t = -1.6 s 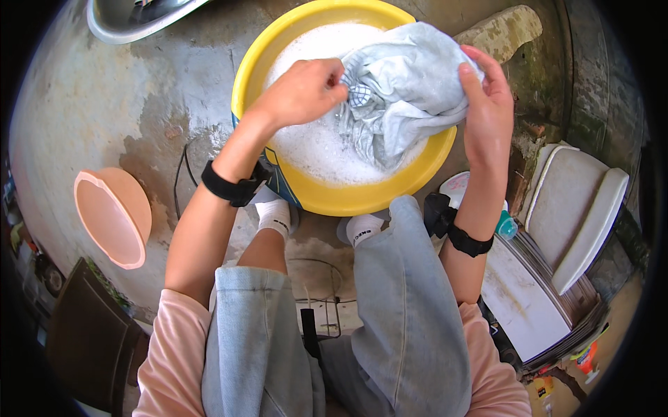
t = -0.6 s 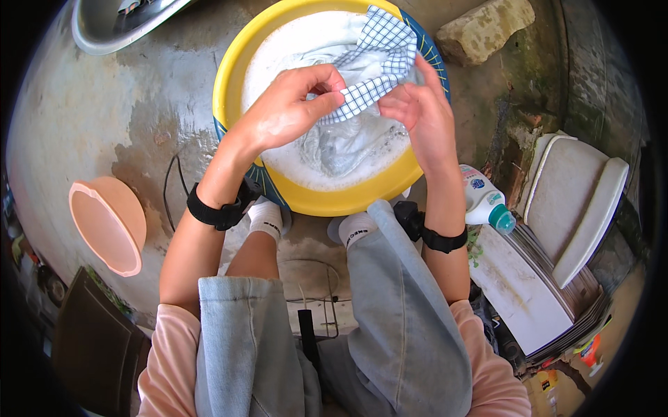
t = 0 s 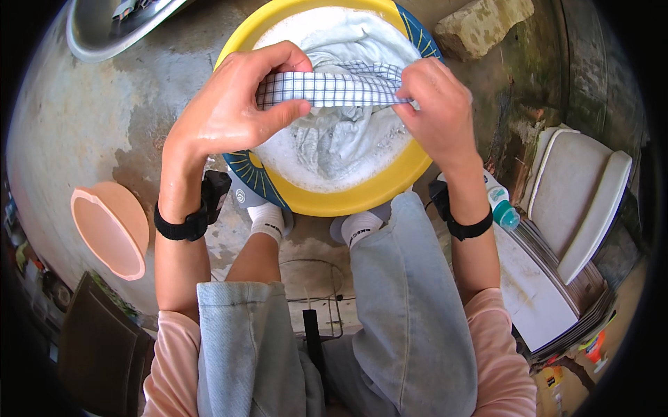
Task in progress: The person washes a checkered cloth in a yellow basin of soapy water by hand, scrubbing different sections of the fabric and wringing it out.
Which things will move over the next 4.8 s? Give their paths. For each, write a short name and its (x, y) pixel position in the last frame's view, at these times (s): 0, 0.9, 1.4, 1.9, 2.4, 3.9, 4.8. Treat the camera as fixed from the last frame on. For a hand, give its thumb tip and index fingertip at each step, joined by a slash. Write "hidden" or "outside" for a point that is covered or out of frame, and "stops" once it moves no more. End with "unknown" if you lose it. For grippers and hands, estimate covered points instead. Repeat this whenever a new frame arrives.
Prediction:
pale blue garment with checkered trim: (344, 99) (341, 108) (339, 113) (371, 123) (556, 265) (341, 100) (334, 101)
left hand: (295, 107)/(296, 86) (286, 127)/(299, 113) (286, 161)/(309, 151) (308, 108)/(296, 104) unknown
right hand: (400, 96)/(404, 95) (386, 126)/(376, 97) (367, 126)/(341, 106) (564, 134)/(533, 124) unknown

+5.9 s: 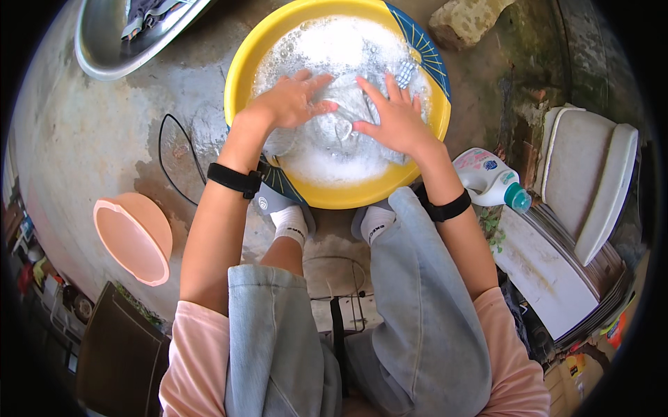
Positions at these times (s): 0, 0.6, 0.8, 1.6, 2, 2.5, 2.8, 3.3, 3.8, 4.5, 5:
pale blue garment with checkered trim: (342, 113) (341, 100) (342, 95) (354, 106) (345, 112) (344, 111) (340, 119) (342, 108) (335, 114) (343, 114) (339, 99)
left hand: (335, 112)/(328, 76) (346, 134)/(333, 68) (337, 125)/(326, 75) (333, 144)/(347, 76) (322, 115)/(324, 100) (321, 119)/(316, 120) (284, 140)/(330, 84) (301, 132)/(345, 121) (289, 131)/(290, 128) (313, 128)/(328, 97) (326, 143)/(328, 99)
right hand: (357, 129)/(361, 82) (345, 146)/(342, 73) (350, 138)/(345, 77) (385, 147)/(364, 82) (363, 121)/(360, 96) (367, 122)/(368, 123) (380, 151)/(372, 85) (369, 145)/(351, 104) (369, 139)/(369, 139) (374, 148)/(366, 110) (359, 145)/(355, 120)

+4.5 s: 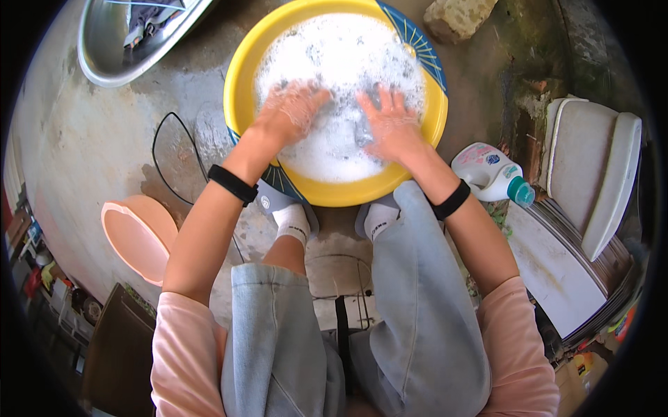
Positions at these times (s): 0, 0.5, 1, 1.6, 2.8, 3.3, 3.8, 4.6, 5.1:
pale blue garment with checkered trim: (342, 113) (338, 97) (340, 117) (337, 122) (318, 123) (331, 123) (339, 119) (345, 101) (352, 111)
left hand: (313, 128)/(326, 96) (326, 141)/(328, 98) (312, 133)/(312, 122) (344, 83)/(378, 70) (295, 146)/(297, 82) (309, 121)/(307, 118) (314, 108)/(319, 108) (344, 71)/(327, 31) (339, 132)/(338, 93)
right hand: (375, 145)/(365, 108) (360, 143)/(355, 118) (361, 131)/(362, 129) (337, 136)/(366, 110) (326, 142)/(317, 78) (352, 119)/(350, 118) (354, 109)/(353, 109) (353, 86)/(362, 40) (366, 129)/(367, 90)

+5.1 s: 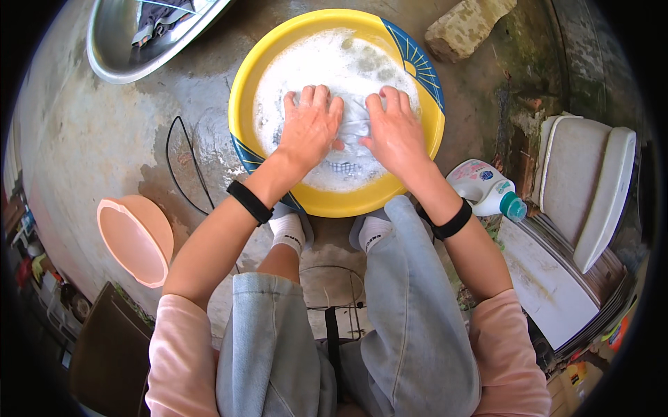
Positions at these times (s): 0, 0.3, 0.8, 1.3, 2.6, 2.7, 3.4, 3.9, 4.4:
pale blue garment with checkered trim: (351, 125) (341, 132) (338, 137) (339, 108) (335, 107) (333, 108) (341, 118) (327, 109) (361, 109)
left hand: (337, 145)/(338, 107) (334, 164)/(335, 96) (317, 128)/(318, 120) (335, 95)/(328, 53) (276, 33)/(316, 58) (264, 32)/(308, 59) (314, 73)/(354, 85) (361, 136)/(370, 128) (317, 115)/(327, 89)
right hand: (363, 143)/(366, 105) (352, 152)/(344, 97) (355, 129)/(354, 128) (358, 119)/(363, 79) (360, 135)/(361, 109) (358, 135)/(359, 111) (352, 149)/(356, 117) (325, 86)/(333, 53) (398, 99)/(403, 86)

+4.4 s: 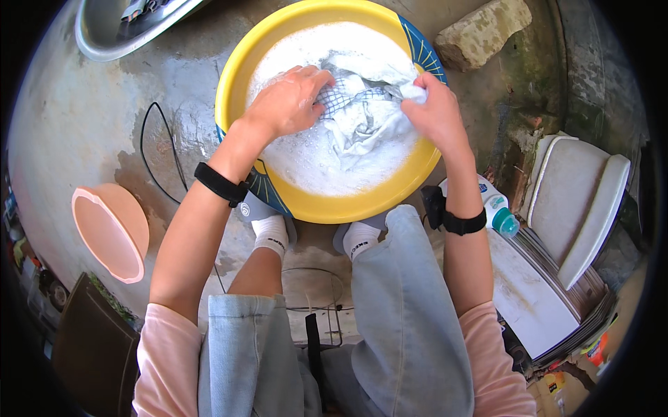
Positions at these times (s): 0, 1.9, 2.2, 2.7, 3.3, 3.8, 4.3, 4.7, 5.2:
pale blue garment with checkered trim: (363, 109) (347, 121) (345, 122) (347, 124) (344, 124) (344, 124) (344, 124) (346, 122) (351, 123)
right hand: (404, 103)/(410, 89) (364, 100)/(359, 86) (361, 101)/(358, 89) (364, 102)/(357, 89) (356, 107)/(351, 91) (351, 107)/(355, 95) (351, 104)/(358, 96) (356, 96)/(358, 90) (356, 76)/(365, 90)

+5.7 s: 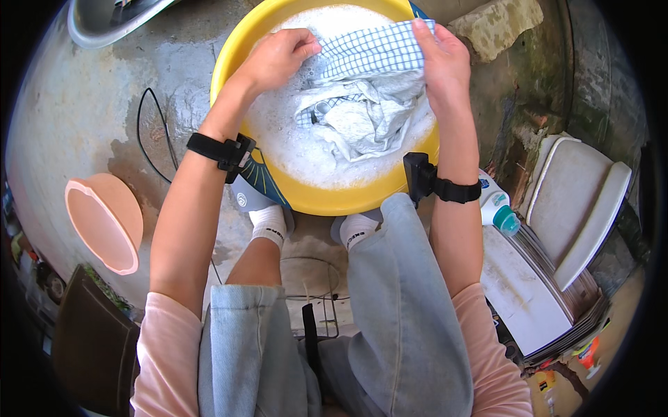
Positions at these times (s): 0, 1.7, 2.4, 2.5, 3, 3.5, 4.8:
pale blue garment with checkered trim: (363, 92) (388, 94) (353, 92) (352, 89) (345, 93) (342, 89) (358, 104)
left hand: (318, 51)/(312, 49) (293, 35)/(288, 35) (304, 108)/(304, 96) (323, 112)/(324, 83) (322, 170)/(353, 110) (319, 130)/(329, 94) (334, 88)/(317, 68)
right hand: (415, 23)/(411, 26) (562, 120)/(557, 109) (395, 131)/(400, 123) (375, 132)/(377, 107) (350, 173)/(364, 110) (344, 167)/(357, 110) (384, 99)/(380, 89)

